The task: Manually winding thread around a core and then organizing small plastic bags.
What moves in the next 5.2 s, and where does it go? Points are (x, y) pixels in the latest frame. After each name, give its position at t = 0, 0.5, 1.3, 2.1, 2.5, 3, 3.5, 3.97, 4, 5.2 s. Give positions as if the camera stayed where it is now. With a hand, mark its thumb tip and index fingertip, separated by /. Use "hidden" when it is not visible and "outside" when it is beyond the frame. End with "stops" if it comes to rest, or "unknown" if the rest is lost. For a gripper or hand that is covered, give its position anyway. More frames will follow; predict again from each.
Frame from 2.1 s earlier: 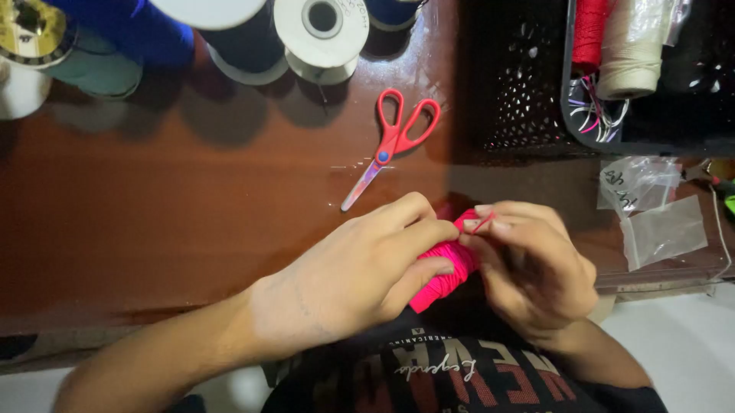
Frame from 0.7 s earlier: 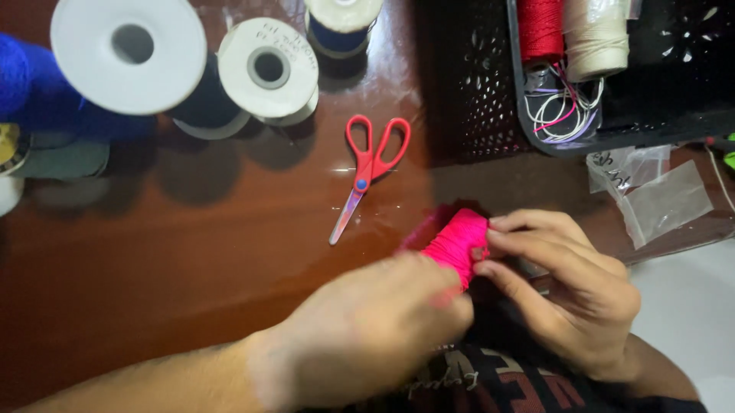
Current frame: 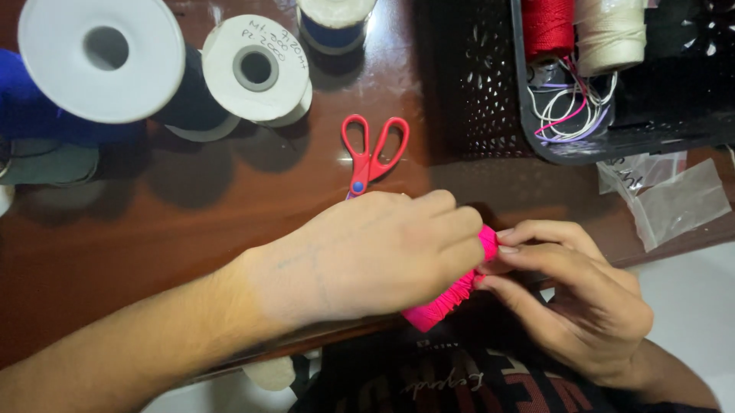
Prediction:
neon pink thread spool: (451, 282) (465, 299) (461, 247) (445, 284) (448, 298) (454, 288) (464, 282) (454, 292) (452, 292) (431, 263)
left hand: (452, 280)/(457, 256) (458, 291)/(441, 253) (426, 291)/(431, 271) (444, 268)/(474, 264) (462, 270)/(465, 254) (453, 284)/(459, 247) (466, 268)/(462, 239) (475, 268)/(466, 237) (475, 268)/(465, 235) (419, 306)/(444, 270)
right hand: (484, 286)/(506, 248) (487, 289)/(510, 264) (513, 267)/(548, 237) (498, 288)/(532, 258) (495, 284)/(530, 264) (492, 275)/(502, 255) (492, 251)/(500, 229) (483, 278)/(479, 248) (481, 282)/(477, 248) (465, 276)/(456, 234)

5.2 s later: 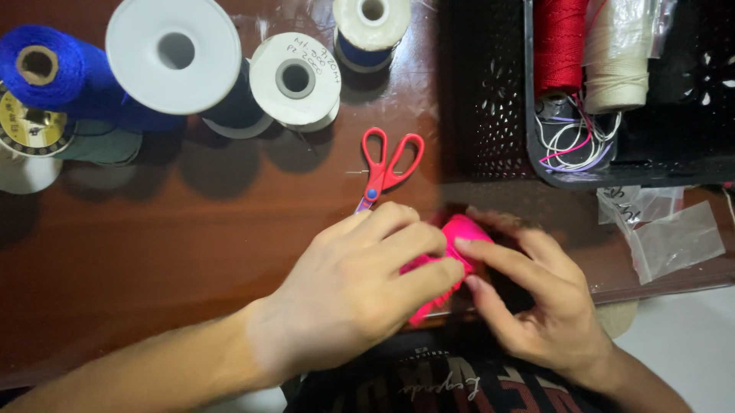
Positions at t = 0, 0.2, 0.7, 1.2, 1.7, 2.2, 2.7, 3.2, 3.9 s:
neon pink thread spool: (443, 264) (447, 249) (450, 252) (448, 263) (448, 273) (466, 256) (462, 278) (463, 282) (467, 286)
left hand: (431, 301)/(457, 268) (418, 294)/(430, 272) (433, 265)/(431, 239) (454, 255)/(447, 227) (458, 265)/(436, 223) (451, 304)/(453, 252) (448, 276)/(467, 252) (446, 274)/(448, 242) (461, 281)/(465, 247)
right hand: (473, 281)/(467, 239) (464, 285)/(470, 229) (458, 287)/(473, 249) (470, 286)/(461, 247) (468, 267)/(481, 249) (495, 267)/(510, 253) (495, 271)/(519, 248) (493, 269)/(511, 255) (495, 268)/(503, 251)

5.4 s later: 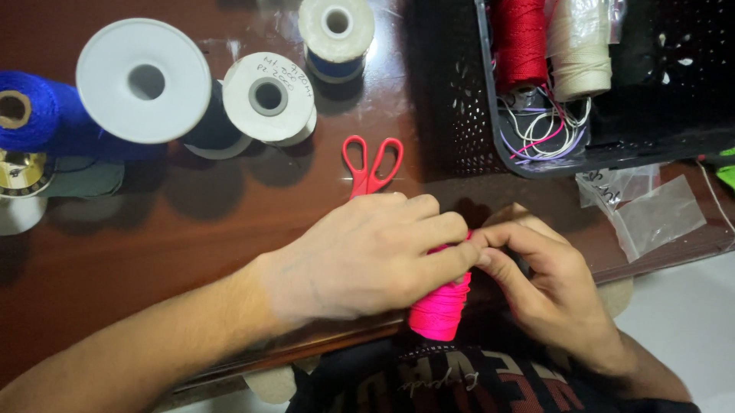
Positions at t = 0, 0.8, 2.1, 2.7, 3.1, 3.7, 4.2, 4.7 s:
neon pink thread spool: (443, 287) (441, 276) (431, 248) (413, 240) (391, 247) (407, 230) (431, 249) (435, 252)
left hand: (447, 279)/(463, 255) (436, 303)/(440, 284) (414, 289)/(415, 273) (399, 267)/(388, 246) (393, 281)/(388, 232) (430, 301)/(392, 206) (411, 259)/(415, 230) (412, 265)/(420, 245)
right hand: (479, 256)/(475, 244) (482, 270)/(456, 226) (448, 288)/(454, 234) (423, 254)/(428, 235) (424, 237)/(425, 225) (447, 259)/(455, 242) (479, 254)/(478, 243) (477, 249)/(478, 231)

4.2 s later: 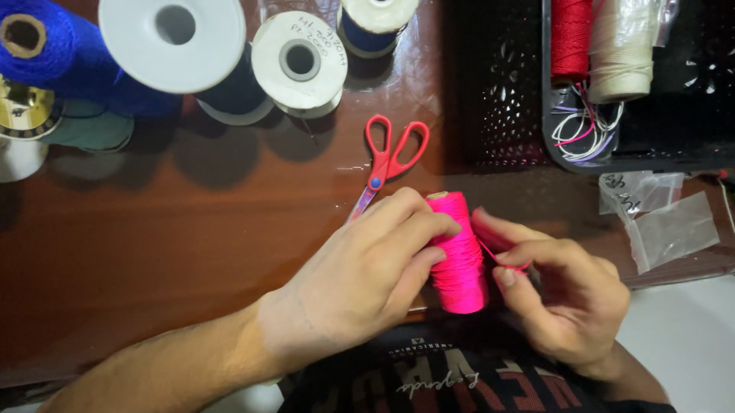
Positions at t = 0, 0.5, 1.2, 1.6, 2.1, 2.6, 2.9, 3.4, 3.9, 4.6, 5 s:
neon pink thread spool: (457, 252) (461, 257) (459, 254) (453, 256) (449, 261) (448, 263) (448, 263) (454, 281) (460, 274) (449, 261) (445, 259)
left hand: (440, 260)/(450, 231) (438, 267)/(449, 247) (442, 277)/(441, 261) (436, 280)/(432, 260) (436, 287)/(432, 258) (443, 288)/(445, 254) (444, 281)/(457, 260) (435, 275)/(427, 260) (442, 281)/(442, 258) (442, 272)/(442, 253) (447, 275)/(437, 241)
right hand: (502, 265)/(504, 253) (502, 259)/(507, 241) (502, 265)/(510, 247) (500, 263)/(506, 245) (491, 269)/(495, 250) (463, 280)/(469, 254) (475, 272)/(478, 248) (485, 278)/(473, 249) (481, 285)/(478, 256) (457, 270)/(466, 234) (457, 267)/(463, 242)

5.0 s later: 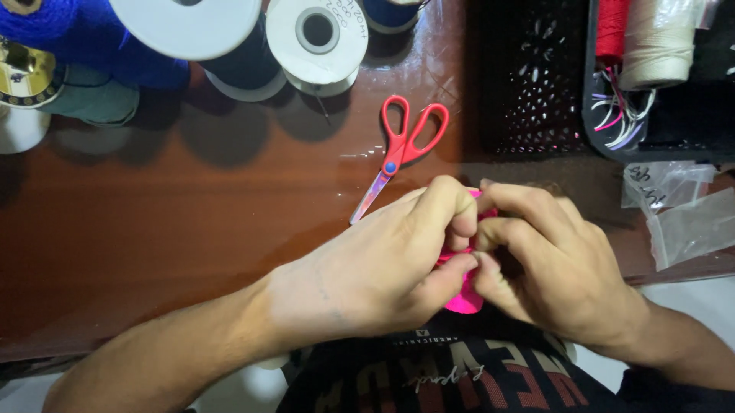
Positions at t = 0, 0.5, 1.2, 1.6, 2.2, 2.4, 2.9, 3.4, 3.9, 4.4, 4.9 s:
neon pink thread spool: (466, 250) (469, 237) (486, 242) (477, 248) (469, 264) (467, 267) (471, 255) (478, 262) (480, 268) (478, 261) (479, 254)
left hand: (469, 267)/(459, 231) (475, 272)/(465, 261) (480, 314)/(462, 310) (443, 327)/(431, 319) (467, 285)/(473, 259) (460, 295)/(482, 281) (459, 309)/(448, 301) (469, 311)/(466, 297) (446, 306)/(454, 291) (451, 315)/(455, 300) (467, 301)/(456, 282)
right hand: (477, 259)/(485, 233) (492, 275)/(497, 248) (509, 287)/(498, 254) (498, 284)/(504, 249) (492, 286)/(500, 252) (487, 286)/(497, 254) (490, 286)/(495, 248) (493, 297)/(495, 234) (474, 346)/(508, 202) (461, 336)/(518, 206) (455, 322)/(524, 227)

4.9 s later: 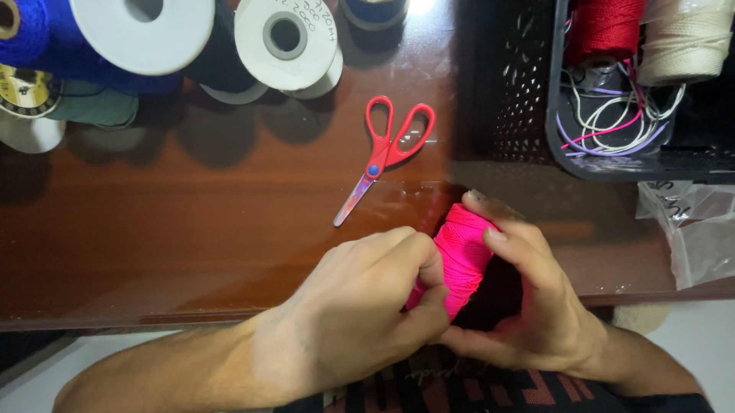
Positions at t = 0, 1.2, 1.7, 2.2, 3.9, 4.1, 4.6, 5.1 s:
neon pink thread spool: (455, 262) (459, 261) (459, 266) (425, 291) hidden hidden hidden hidden
red thread spool: (604, 29) (604, 29) (604, 29) (604, 29) (604, 29) (604, 29) (604, 29) outside
left hand: (441, 308)/(428, 288) (438, 295)/(429, 278) (394, 273)/(412, 236) (412, 376)/(432, 249) unknown
right hand: (435, 329)/(495, 236) (432, 327)/(493, 236) (440, 326)/(507, 236) (405, 376)/(483, 280) (723, 371)/outside outside (594, 117)/outside outside

